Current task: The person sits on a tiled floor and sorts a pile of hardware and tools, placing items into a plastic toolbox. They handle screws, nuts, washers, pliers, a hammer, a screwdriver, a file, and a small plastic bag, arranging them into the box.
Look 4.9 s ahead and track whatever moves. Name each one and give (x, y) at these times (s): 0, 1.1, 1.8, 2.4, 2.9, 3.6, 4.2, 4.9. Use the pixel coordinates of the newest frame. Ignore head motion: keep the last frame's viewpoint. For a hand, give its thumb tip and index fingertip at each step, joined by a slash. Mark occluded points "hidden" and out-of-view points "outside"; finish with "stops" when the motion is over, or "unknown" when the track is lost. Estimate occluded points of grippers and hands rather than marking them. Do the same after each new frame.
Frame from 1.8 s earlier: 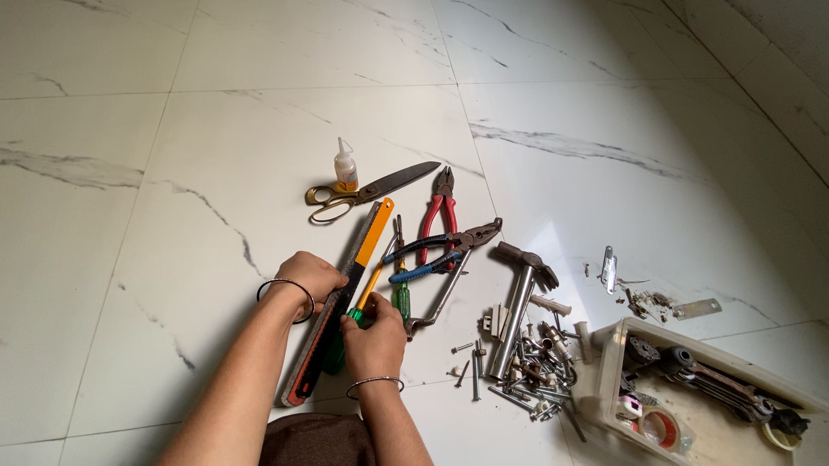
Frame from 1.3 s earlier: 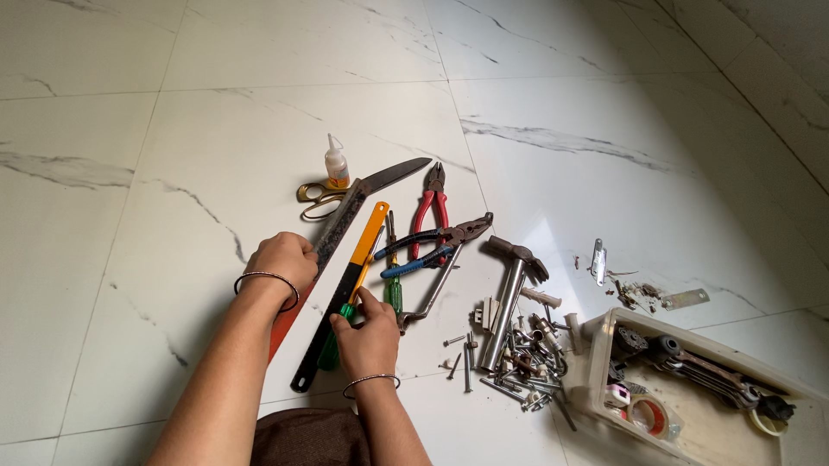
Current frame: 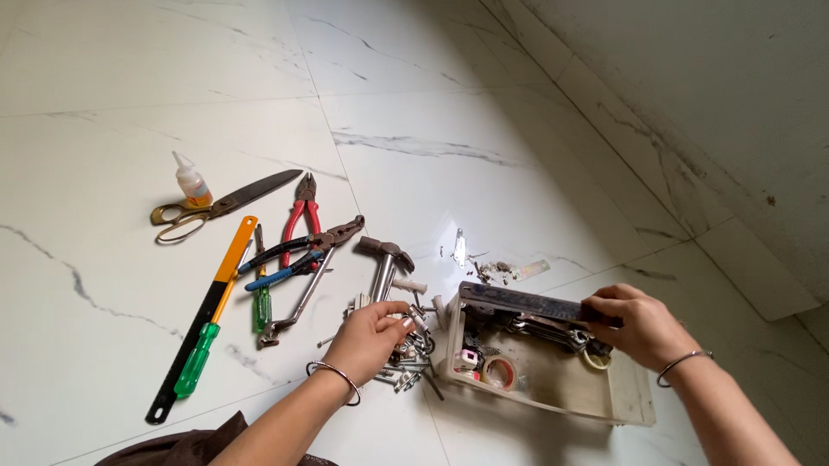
blue-handled pliers: (306, 251) (306, 251) (306, 251) (319, 250) (350, 261) (366, 306) (419, 341) (374, 435)
steel ring spanner: (311, 286) (311, 286) (311, 286) (311, 286) (311, 286) (311, 286) (311, 286) (323, 268)
left hand: (409, 323)/(409, 310) (411, 320)/(414, 309) (298, 237)/(306, 225) (229, 204)/(243, 196) (244, 208)/(257, 201) (388, 288)/(379, 293) (426, 359)/(429, 345) (317, 333)/(309, 323)
right hand: (585, 324)/(582, 302) (580, 333)/(580, 293) (347, 302)/(347, 276) (276, 280)/(291, 285) (352, 273)/(360, 263) (377, 347)/(396, 309) (410, 391)/(454, 343) (413, 462)/(404, 413)

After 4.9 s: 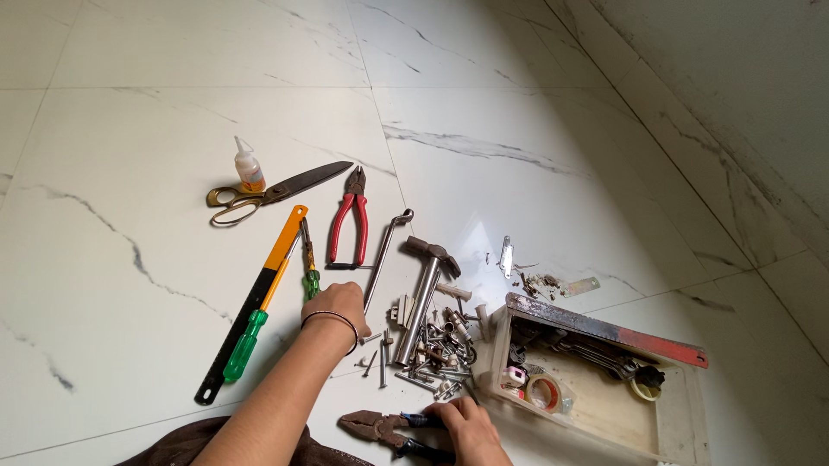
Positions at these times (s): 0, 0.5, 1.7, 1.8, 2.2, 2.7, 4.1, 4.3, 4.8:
steel ring spanner: (380, 263) (382, 249) (575, 375) (584, 368) (632, 354) (630, 360) (610, 356) (605, 358) (597, 357)
left hand: (359, 325)/(351, 314) (375, 276)/(370, 279) (492, 358)/(498, 364) (492, 343)/(503, 338) (476, 316)/(478, 305) (472, 316)/(475, 306) stops
right hand: (440, 463)/(433, 413) (424, 432)/(422, 400) (567, 395)/(560, 364) (578, 381)/(570, 356) (632, 371)/(629, 353) (622, 370)/(618, 359) (603, 368)/(600, 352) (597, 370)/(595, 354) (592, 368)/(587, 351)

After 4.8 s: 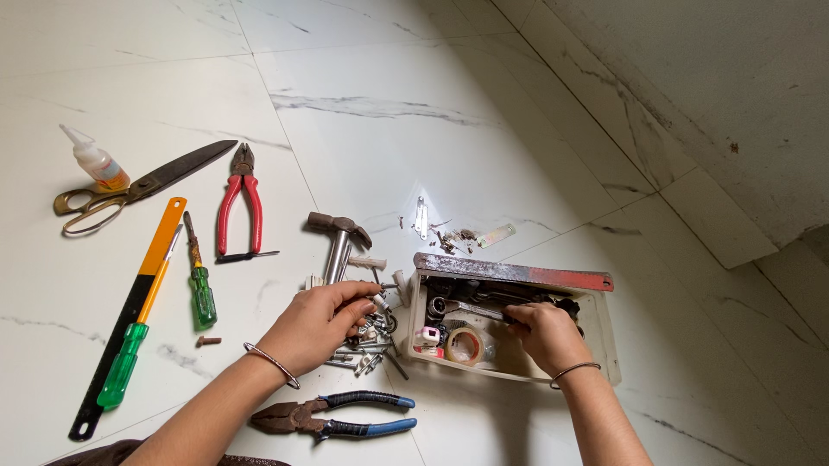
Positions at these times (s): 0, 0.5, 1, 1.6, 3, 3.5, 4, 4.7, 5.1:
steel claw hammer: (337, 255) (337, 255) (337, 255) (337, 255) (318, 263) (315, 255) stops
thin metal rod: hidden hidden hidden hidden (336, 281) (339, 300) (499, 304) (516, 304) (517, 301)
left hand: (367, 304)/(376, 291) (363, 299)/(372, 285) (291, 261)/(303, 252) (286, 323)/(319, 292) (302, 320)/(314, 309) (343, 278)/(339, 272) (369, 296)/(375, 299) (365, 296)/(373, 299) (355, 292)/(364, 294)
right hand: (513, 323)/(507, 307) (509, 326)/(503, 309) (498, 312)/(498, 291) (364, 280)/(365, 251) (319, 299)/(348, 309) (335, 309)/(336, 304) (532, 321)/(528, 308) (542, 303)/(539, 294) (549, 298)/(549, 291)

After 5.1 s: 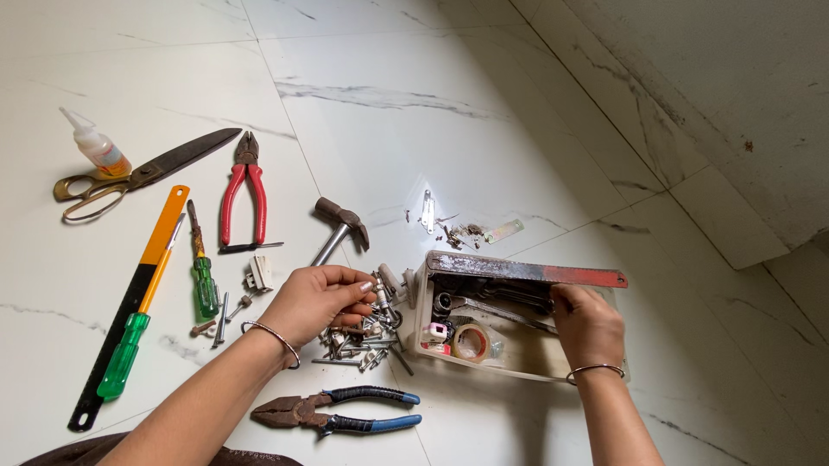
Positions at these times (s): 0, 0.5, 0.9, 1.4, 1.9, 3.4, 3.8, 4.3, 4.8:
white plastic wall plug: (387, 277) (387, 277) (387, 277) (387, 277) (387, 277) (371, 272) (366, 279) (339, 284) (360, 286)
white plastic wall plug: (411, 285) (411, 285) (411, 285) (411, 285) (406, 286) (389, 256) (372, 269) (345, 276) (371, 278)
left hand: (363, 284)/(372, 287) (328, 256)/(327, 246) (355, 338)/(369, 301) (350, 327)/(351, 324) (336, 323)/(337, 326) (365, 280)/(369, 271) (358, 277)/(363, 247) (324, 270)/(337, 262) (344, 270)/(356, 267)
right hand: (558, 294)/(557, 287) (403, 322)/(403, 308) (386, 336)/(390, 302) (410, 322)/(420, 294) (400, 307)/(412, 294) (405, 278)/(407, 267) (389, 287)/(389, 278) (358, 294)/(364, 277) (384, 287)/(391, 272)

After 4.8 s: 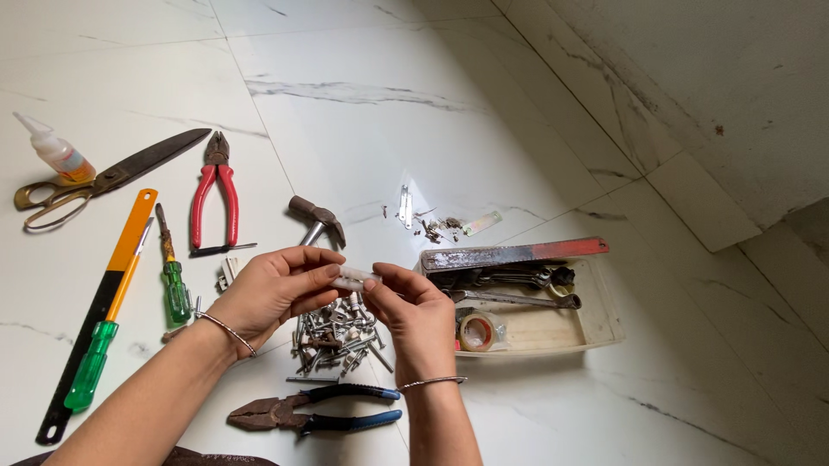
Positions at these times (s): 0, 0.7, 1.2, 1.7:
white plastic wall plug: (347, 283) (488, 333) (492, 337) hidden
white plastic wall plug: (358, 274) (493, 325) (496, 329) hidden
left hand: (330, 268)/(342, 265) (354, 287)/(361, 281) stops
right hand: (372, 282)/(377, 267) (501, 328)/(502, 305) (501, 331)/(496, 313) (486, 344)/(490, 341)

